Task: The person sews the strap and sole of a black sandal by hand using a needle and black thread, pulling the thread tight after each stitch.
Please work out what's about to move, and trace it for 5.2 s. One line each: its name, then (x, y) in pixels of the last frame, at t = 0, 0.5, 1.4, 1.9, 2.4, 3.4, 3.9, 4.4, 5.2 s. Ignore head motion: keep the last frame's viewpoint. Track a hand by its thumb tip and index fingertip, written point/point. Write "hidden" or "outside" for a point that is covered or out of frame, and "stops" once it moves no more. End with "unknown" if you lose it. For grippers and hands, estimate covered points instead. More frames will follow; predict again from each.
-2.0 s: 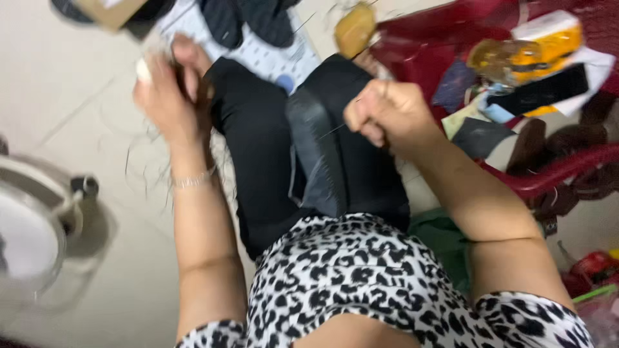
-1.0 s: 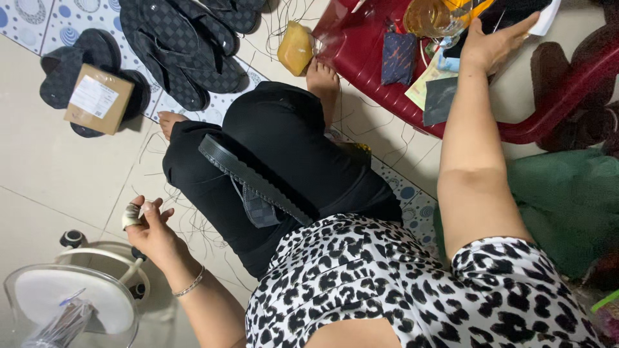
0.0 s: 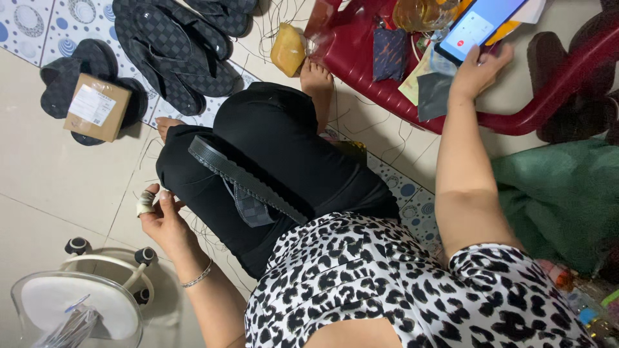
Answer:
black checkered sandal: (246, 184) (246, 184) (253, 184) (215, 178) (219, 190) (236, 204) (242, 199) (218, 190) (237, 188)
sewing awl needle: hidden hidden hidden (331, 151) (228, 207) (250, 191) (228, 194) (220, 189) (247, 175)
black sewing thread: hidden hidden hidden hidden hidden (184, 220) (184, 220) (182, 241) (226, 188)
left hand: (162, 194)/(156, 188) (166, 194)/(160, 188) (267, 213)/(244, 238) (252, 217)/(249, 235) (229, 213)/(165, 175) (239, 221)/(186, 164) (257, 205)/(187, 161) (226, 218)/(230, 219) (227, 195)/(226, 200)
right hand: (480, 45)/(505, 44) (463, 40)/(482, 52) (512, 24)/(514, 19) (302, 115)/(305, 84) (214, 207)/(185, 177) (272, 187)/(241, 192) (233, 198)/(232, 183) (228, 191)/(218, 177) (249, 173)/(245, 172)

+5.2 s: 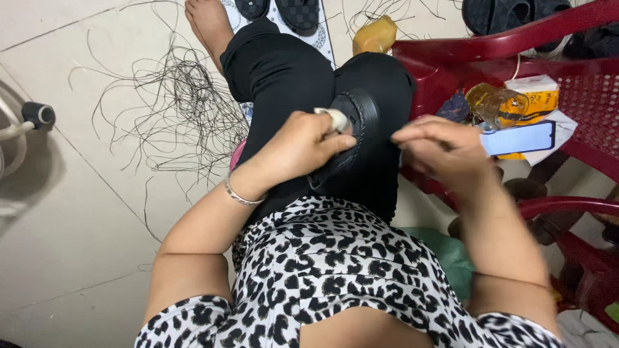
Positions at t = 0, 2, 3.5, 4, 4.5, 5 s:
sewing awl needle: (401, 143) (392, 137) (437, 139) (413, 165) hidden hidden
black sewing thread: (350, 135) (235, 102) (388, 137) (372, 158) (382, 146) (286, 72)
left hand: (353, 144)/(333, 144) (138, 80)/(120, 85) (351, 125)/(357, 113) (313, 99)/(309, 81) (292, 165)/(282, 170) outside/(207, 20)
right hand: (408, 143)/(401, 139) (414, 152)/(396, 131) (455, 160)/(428, 123) (415, 176)/(395, 174) (618, 64)/(611, 66) (398, 129)/(396, 166)

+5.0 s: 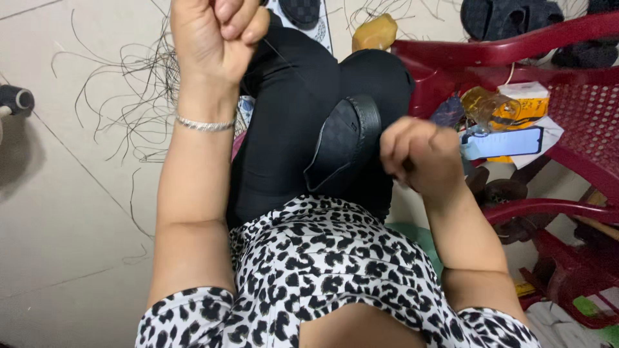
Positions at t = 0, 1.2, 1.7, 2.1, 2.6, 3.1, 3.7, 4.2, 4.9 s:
black checkered sandal: (343, 143) (363, 123) (351, 123) (365, 136) (352, 141) stops
sewing awl needle: hidden (389, 122) (388, 128) (451, 139) (387, 153) hidden hidden hidden hidden
black sewing thread: (295, 68) hidden (364, 126) (406, 136) (368, 148) (386, 144) (307, 82) (337, 112) (360, 134)
tangled bunch of black threads: (155, 87) (155, 87) (155, 87) (155, 87) (155, 87) (155, 87) (155, 87) (174, 102) (90, 130)
left hand: outside/(213, 8) (381, 146)/(369, 81) (362, 158)/(367, 153) (349, 121)/(357, 117) (355, 137)/(346, 143) (327, 151)/(330, 146) (281, 13)/(286, 21) (117, 84)/(128, 96) (134, 82)/(128, 83)
right hand: (409, 133)/(402, 169) (422, 141)/(398, 116) (398, 138)/(392, 113) (472, 162)/(446, 124) (393, 161)/(379, 152) (567, 61)/(580, 45) (437, 93)/(428, 126) (420, 108)/(419, 109) (419, 91)/(420, 97)

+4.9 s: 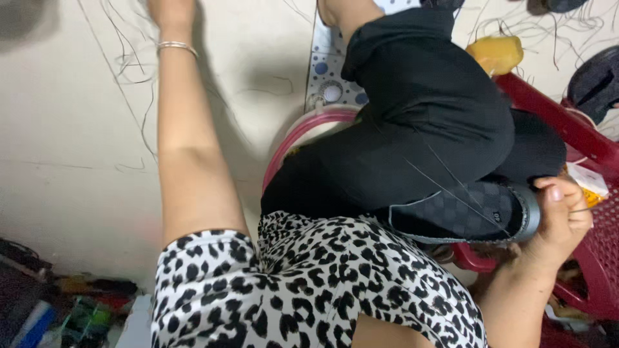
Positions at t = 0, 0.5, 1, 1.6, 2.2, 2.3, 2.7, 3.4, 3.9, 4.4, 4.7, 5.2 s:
black checkered sandal: (459, 213) (459, 213) (493, 234) (491, 253) (493, 224) (495, 220) (500, 217) (494, 218) (494, 218) (491, 226) (487, 241) (487, 241)
sewing awl needle: hidden (520, 246) (505, 266) (530, 287) (519, 272) (523, 277) (509, 244) (509, 251) (509, 253) (541, 288) (580, 347) (546, 315)
black sewing thread: (455, 189) (438, 170) (367, 163) hidden hidden hidden hidden hidden (449, 194) (457, 211) (453, 219) (449, 208)
tangled bunch of black threads: (135, 34) outside stops
left hand: outside (442, 176)/(458, 145) (324, 197)/(323, 194) (441, 250)/(470, 207) (465, 247)/(535, 213) (466, 243)/(534, 208) (475, 241)/(532, 200) (487, 277)/(482, 271) (495, 263)/(500, 253) (477, 248)/(524, 225) (506, 239)/(521, 219) (484, 225)/(497, 202)
right hand: (552, 190)/(542, 190) (483, 229)/(543, 194) (502, 238)/(568, 265) (524, 286)/(547, 279) (508, 272)/(513, 258) (526, 282)/(518, 260) (512, 261)/(522, 246) (520, 258)/(510, 257) (510, 261)/(515, 252) (522, 284)/(521, 264) (551, 333)/(530, 333) (529, 309)/(518, 296)

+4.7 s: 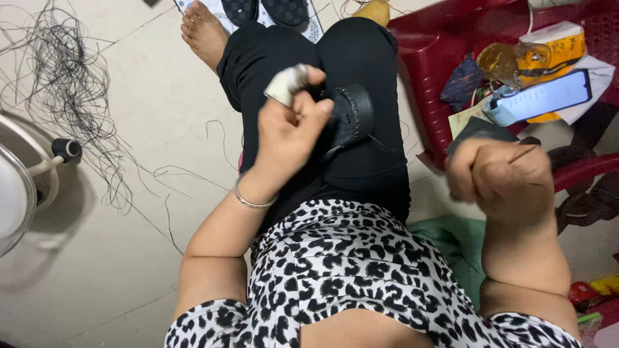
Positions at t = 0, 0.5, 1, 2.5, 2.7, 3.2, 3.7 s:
black checkered sandal: (346, 118) (346, 118) (346, 118) (346, 118) (346, 118) (357, 111) (337, 110)
sewing awl needle: (517, 157) (460, 151) (414, 146) (452, 110) (415, 126) (397, 124) (362, 122)
black sewing thread: (382, 143) (370, 143) (368, 155) (259, 110) (267, 117) (269, 120) (273, 124)
left hand: (333, 104)/(326, 79) (316, 108)/(307, 83) (313, 113)/(306, 90) (338, 132)/(329, 111) (168, 95)/(168, 112) (360, 141)/(351, 73) (344, 147)/(334, 137)
right hand: (468, 162)/(473, 184) (430, 155)/(425, 154) (395, 151)/(394, 173) (418, 113)/(420, 74) (417, 132)/(401, 108) (390, 132)/(373, 112) (371, 130)/(370, 109)

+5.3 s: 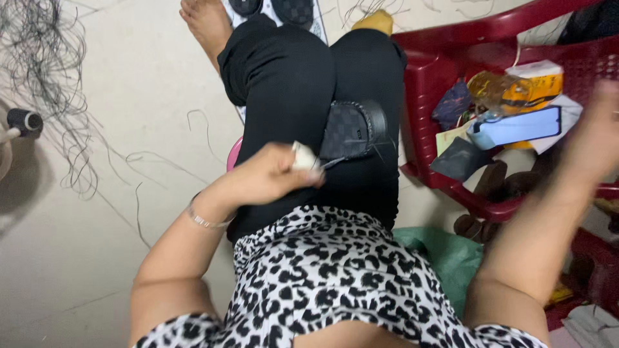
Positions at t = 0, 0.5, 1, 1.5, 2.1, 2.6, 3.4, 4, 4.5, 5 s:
sewing awl needle: hidden hidden (447, 131) (413, 135) (381, 128) (460, 151) (493, 162) (397, 155) hidden hidden
black sewing thread: (379, 148) (293, 97) (245, 105) (349, 134) (293, 118) (408, 142) (404, 155) (376, 151) (388, 149) (285, 98)
left hand: (315, 174)/(293, 175) (165, 16)/(212, 25) (135, 63)/(152, 91) (368, 145)/(349, 79) (358, 152)/(352, 140) (354, 120)/(363, 93) (324, 94)/(325, 92) (370, 165)/(366, 161) (312, 177)/(311, 183) (162, 21)/(207, 28)
right hand: (601, 89)/(588, 75) (425, 111)/(415, 149) (444, 135)/(439, 100) (407, 152)/(389, 125) (386, 135)/(390, 117) (466, 162)/(449, 123) (472, 174)/(463, 184) (360, 162)/(366, 157) (447, 101)/(464, 80) (419, 99)/(411, 133)

